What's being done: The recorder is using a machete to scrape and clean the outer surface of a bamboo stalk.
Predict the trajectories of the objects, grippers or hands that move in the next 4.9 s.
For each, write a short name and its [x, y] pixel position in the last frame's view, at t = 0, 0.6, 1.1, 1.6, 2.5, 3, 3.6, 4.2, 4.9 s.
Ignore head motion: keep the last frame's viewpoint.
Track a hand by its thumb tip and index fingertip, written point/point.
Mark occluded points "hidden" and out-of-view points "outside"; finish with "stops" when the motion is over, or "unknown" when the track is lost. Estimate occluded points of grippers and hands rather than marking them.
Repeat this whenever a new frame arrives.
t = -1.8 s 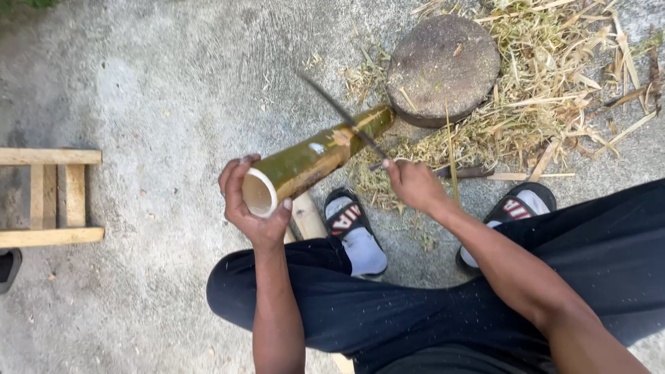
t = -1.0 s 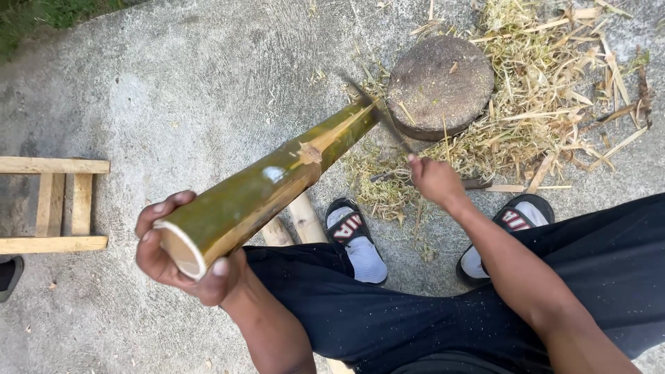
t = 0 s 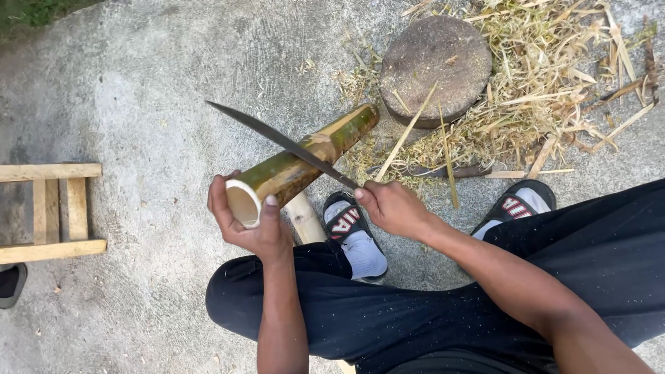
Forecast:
machete with a long dark blade: [299, 152] [322, 130] [305, 141] [302, 151] [325, 136] [307, 141] [312, 142] [347, 134] [332, 127]
left hand: [271, 196]/[224, 175] [288, 202]/[236, 184] [286, 201]/[235, 183] [278, 199]/[229, 183] [283, 206]/[236, 186] [276, 203]/[230, 184] [277, 201]/[233, 184] [280, 203]/[237, 182] [278, 204]/[232, 185]
right hand: [357, 190]/[370, 207] [368, 169]/[378, 185] [365, 184]/[368, 194] [361, 182]/[371, 192] [369, 174]/[379, 187] [362, 176]/[370, 183] [364, 180]/[370, 189] [382, 168]/[396, 189] [375, 166]/[384, 178]

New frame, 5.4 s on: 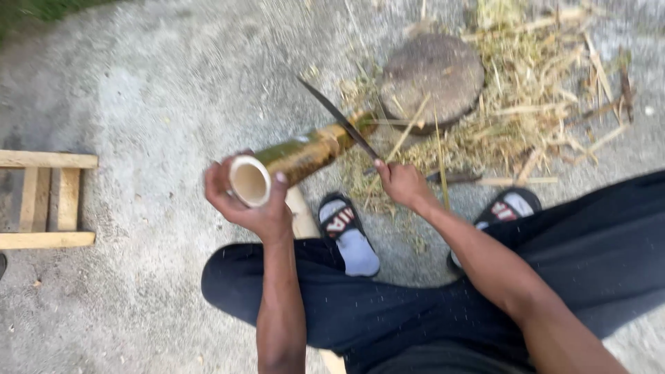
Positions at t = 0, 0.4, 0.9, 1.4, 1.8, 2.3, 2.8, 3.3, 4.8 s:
green bamboo tube: [300, 156] [281, 126] [295, 133] [296, 135] [297, 134] [295, 134] [293, 130] [301, 135] [299, 134]
machete with a long dark blade: [346, 124] [362, 82] [415, 109] [313, 110] [303, 117] [311, 106] [305, 110] [342, 94] [311, 107]
left hand: [280, 173]/[214, 165] [218, 149]/[105, 132] [234, 158]/[150, 120] [231, 189]/[161, 159] [238, 188]/[174, 159] [231, 187]/[168, 158] [228, 184]/[166, 154] [235, 194]/[172, 154] [235, 190]/[172, 156]
right hand: [378, 162]/[389, 180] [401, 144]/[404, 163] [431, 143]/[432, 173] [371, 168]/[381, 180] [373, 169]/[384, 181] [372, 161]/[385, 175] [378, 153]/[393, 161] [388, 146]/[394, 162] [373, 157]/[386, 173]

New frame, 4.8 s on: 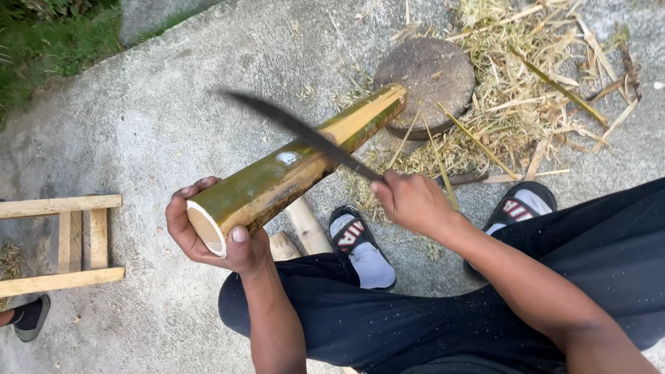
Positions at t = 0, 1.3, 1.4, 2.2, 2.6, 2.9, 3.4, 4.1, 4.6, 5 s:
green bamboo tube: [295, 169] [300, 174] [299, 171] [296, 168] [291, 170] [292, 177] [290, 165] [313, 162] [322, 168] [320, 167]
machete with a long dark blade: [312, 138] [334, 131] [298, 148] [300, 152] [321, 136] [414, 107] [298, 138] [277, 146] [323, 115] [326, 117]
left hand: [236, 228]/[177, 200] [250, 242]/[194, 202] [254, 241]/[195, 203] [241, 235]/[184, 198] [237, 233]/[176, 201] [239, 234]/[173, 200] [225, 216]/[132, 197] [293, 231]/[201, 196] [306, 231]/[222, 204] [307, 228]/[229, 201]
right hand: [375, 183]/[389, 197] [389, 179]/[403, 197] [378, 194]/[395, 201] [377, 195]/[391, 192] [383, 180]/[401, 190] [437, 141]/[445, 163] [369, 192]/[383, 205] [376, 193]/[384, 199] [384, 172]/[396, 186] [387, 181]/[395, 194]

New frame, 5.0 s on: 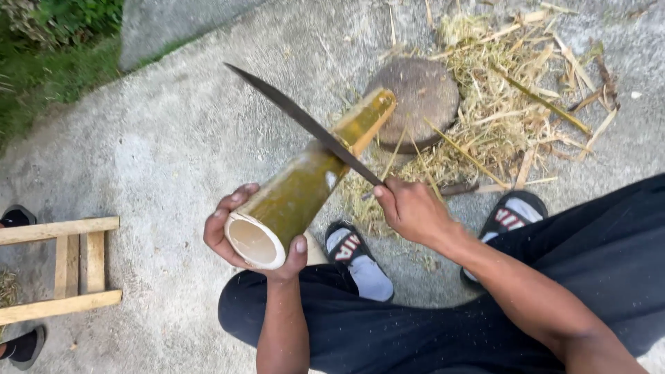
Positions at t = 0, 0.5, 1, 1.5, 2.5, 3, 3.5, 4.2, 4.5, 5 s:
green bamboo tube: [309, 178] [304, 177] [303, 176] [298, 180] [298, 178] [293, 178] [295, 180] [300, 175] stops
machete with a long dark blade: [315, 129] [268, 177] [330, 121] [377, 107] [336, 120] [287, 151] [325, 129] [283, 160] [279, 167] [330, 124]
left hand: [298, 238]/[220, 216] [299, 236]/[217, 217] [298, 237]/[219, 214] [286, 237]/[209, 213] [284, 231]/[207, 213] [275, 230]/[202, 218] [279, 232]/[202, 220] [290, 239]/[212, 224] [291, 237]/[213, 217] [291, 243]/[216, 224]
right hand: [378, 187]/[387, 200] [376, 197]/[387, 212] [384, 181]/[395, 188] [409, 149]/[422, 169] [381, 166]/[388, 188] [365, 193]/[376, 206] [382, 177]/[386, 191] [371, 205]/[384, 213] [372, 210]/[380, 217] [383, 177]/[393, 197]

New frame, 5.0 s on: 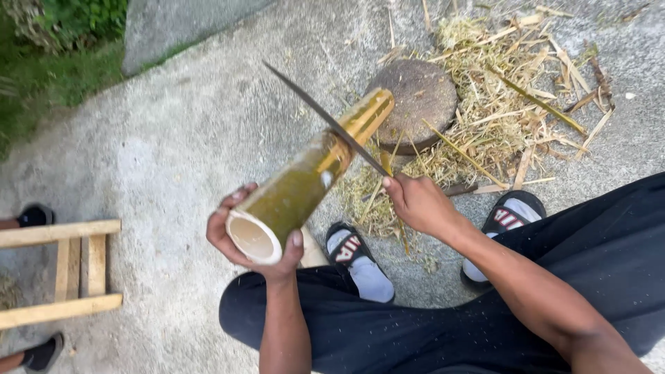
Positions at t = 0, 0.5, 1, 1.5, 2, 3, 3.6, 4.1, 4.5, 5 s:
machete with a long dark blade: [335, 126] [286, 162] [313, 133] [280, 158] [328, 130] [408, 122] [309, 146] [291, 155] [285, 162] [327, 138]
left hand: [296, 239]/[224, 218] [299, 236]/[219, 221] [288, 226]/[213, 215] [292, 226]/[217, 216] [291, 227]/[214, 215] [274, 230]/[201, 207] [300, 244]/[234, 217] [298, 242]/[231, 214] [298, 238]/[232, 212] [303, 247]/[239, 216]
right hand: [386, 179]/[395, 199] [373, 207]/[386, 212] [375, 189]/[384, 208] [367, 204]/[381, 211] [381, 178]/[395, 186] [432, 153]/[436, 182] [371, 203]/[379, 214] [365, 212]/[373, 226] [366, 209]/[376, 222] [377, 191]/[386, 209]

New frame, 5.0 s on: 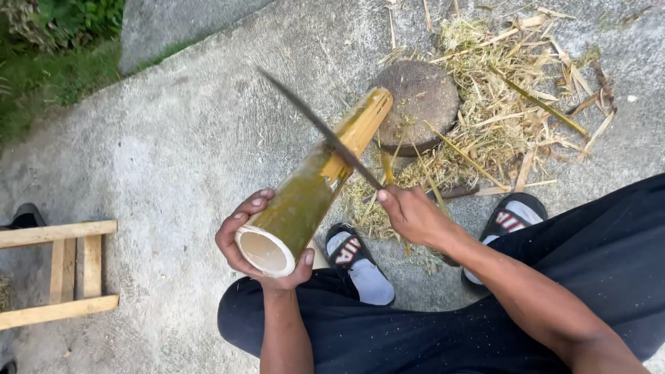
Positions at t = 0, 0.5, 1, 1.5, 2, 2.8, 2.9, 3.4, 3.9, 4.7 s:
machete with a long dark blade: [328, 135] [314, 144] [307, 147] [349, 120] [351, 119] [406, 125] [401, 99] [286, 145] [320, 136] [347, 123]
left hand: [306, 246]/[240, 214] [314, 247]/[247, 217] [311, 247]/[244, 216] [308, 247]/[240, 217] [310, 247]/[243, 218] [299, 249]/[231, 218] [295, 246]/[223, 216] [295, 240]/[227, 217] [301, 241]/[231, 214] [304, 252]/[235, 227]
right hand: [379, 189]/[388, 207] [380, 200]/[386, 214] [375, 198]/[382, 213] [384, 179]/[388, 198] [387, 169]/[393, 193] [422, 151]/[428, 177] [418, 154]/[421, 183] [360, 204]/[369, 222] [377, 199]/[380, 217] [389, 171]/[393, 189]

